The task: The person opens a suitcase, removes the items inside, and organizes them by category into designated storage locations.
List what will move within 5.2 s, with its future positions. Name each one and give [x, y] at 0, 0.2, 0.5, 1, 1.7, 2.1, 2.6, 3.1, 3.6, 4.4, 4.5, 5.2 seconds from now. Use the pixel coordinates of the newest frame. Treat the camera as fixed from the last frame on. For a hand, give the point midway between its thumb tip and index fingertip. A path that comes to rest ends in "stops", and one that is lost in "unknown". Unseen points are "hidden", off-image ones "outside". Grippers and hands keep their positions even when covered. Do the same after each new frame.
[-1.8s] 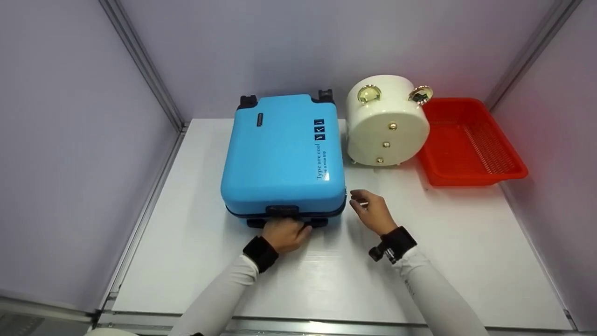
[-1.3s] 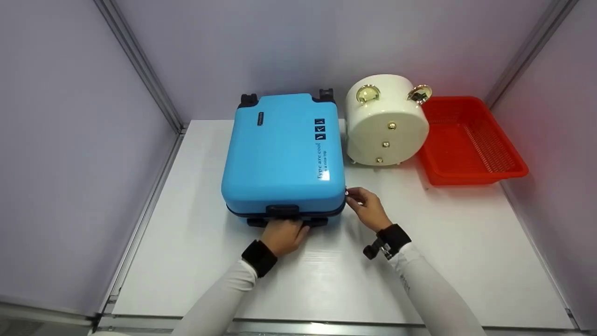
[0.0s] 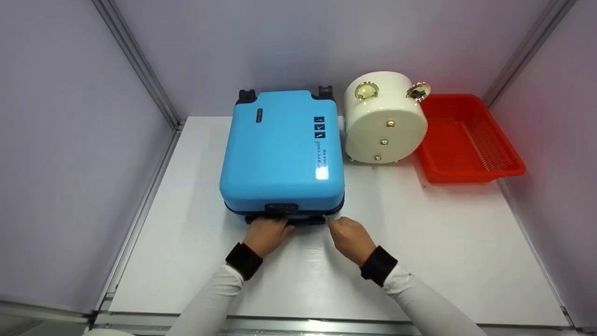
left hand: [289, 226] [290, 224] [292, 222] [291, 224] [299, 225] [291, 222] [287, 221] [262, 221] [246, 224] [221, 203] [220, 199] [231, 161]
right hand: [331, 223] [319, 222] [303, 223] [301, 227] [302, 191] [306, 186] stops

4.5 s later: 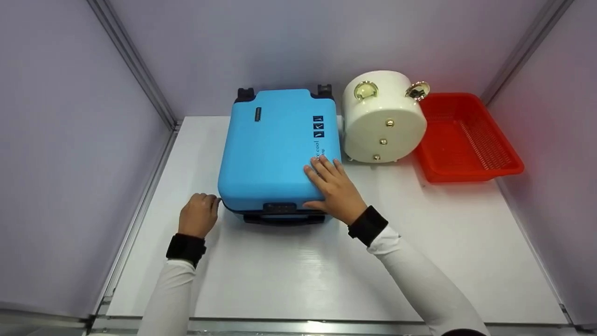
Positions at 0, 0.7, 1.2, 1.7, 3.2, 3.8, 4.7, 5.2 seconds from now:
blue hard-shell suitcase: [280, 155] [281, 154] [281, 156] [277, 160] [274, 164] [259, 161] [269, 157] [269, 157]
left hand: [219, 198] [229, 161] [235, 165] [244, 184] [212, 138] [198, 163] [238, 188] [234, 198]
right hand: [305, 186] [308, 186] [314, 188] [327, 180] [270, 220] [288, 202] [339, 166] [333, 192]

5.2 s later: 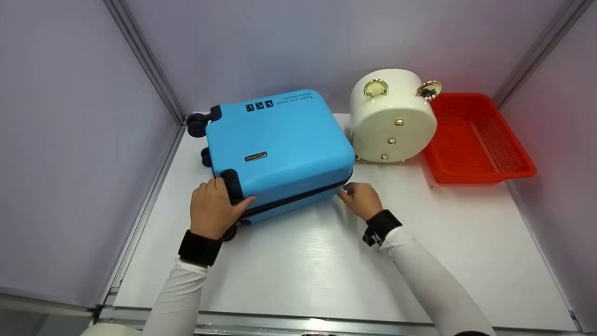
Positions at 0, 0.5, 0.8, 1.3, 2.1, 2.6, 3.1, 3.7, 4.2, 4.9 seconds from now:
left hand: [242, 193] [243, 196] [245, 196] [244, 198] [245, 189] [271, 220] [274, 216] [248, 225] [216, 209] [210, 177]
right hand: [340, 190] [343, 195] [334, 198] [301, 209] [310, 192] [325, 164] [319, 165] stops

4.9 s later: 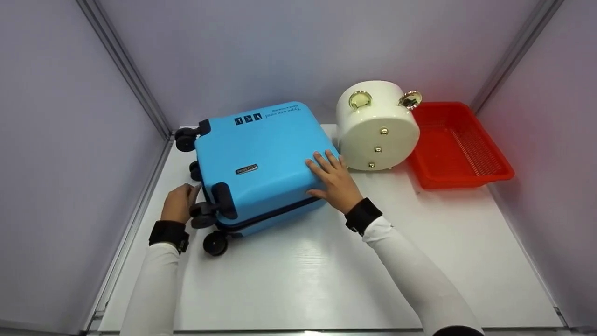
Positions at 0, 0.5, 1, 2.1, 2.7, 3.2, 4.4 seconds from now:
left hand: [200, 191] [197, 188] [221, 205] [266, 222] [222, 182] [185, 173] [212, 191]
right hand: [308, 176] [308, 176] [297, 184] [314, 166] [299, 180] [260, 241] [312, 203]

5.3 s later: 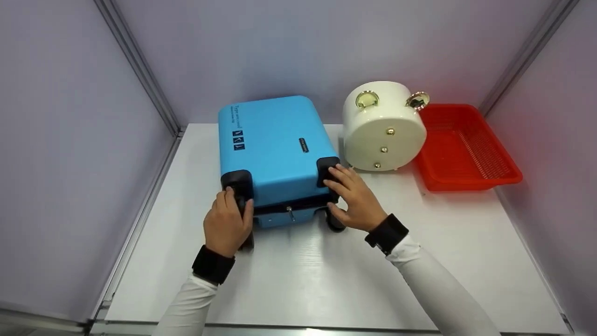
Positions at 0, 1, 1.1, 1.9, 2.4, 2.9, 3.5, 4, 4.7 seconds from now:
left hand: [243, 192] [293, 219] [290, 220] [257, 229] [231, 230] [218, 210] [220, 199] [233, 187] [265, 190]
right hand: [329, 189] [327, 174] [327, 173] [329, 172] [329, 173] [329, 173] [328, 173] [334, 180] [321, 170]

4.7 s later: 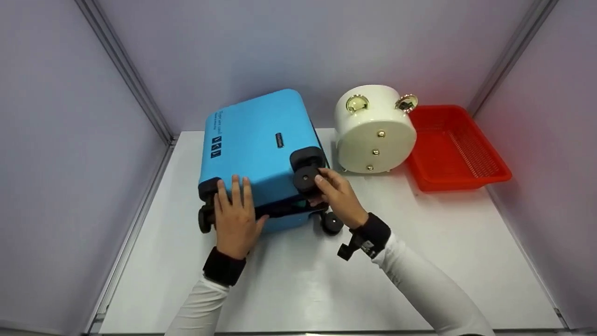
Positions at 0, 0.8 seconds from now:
blue hard-shell suitcase: [264, 163] [251, 156]
left hand: [259, 196] [223, 187]
right hand: [314, 174] [290, 196]

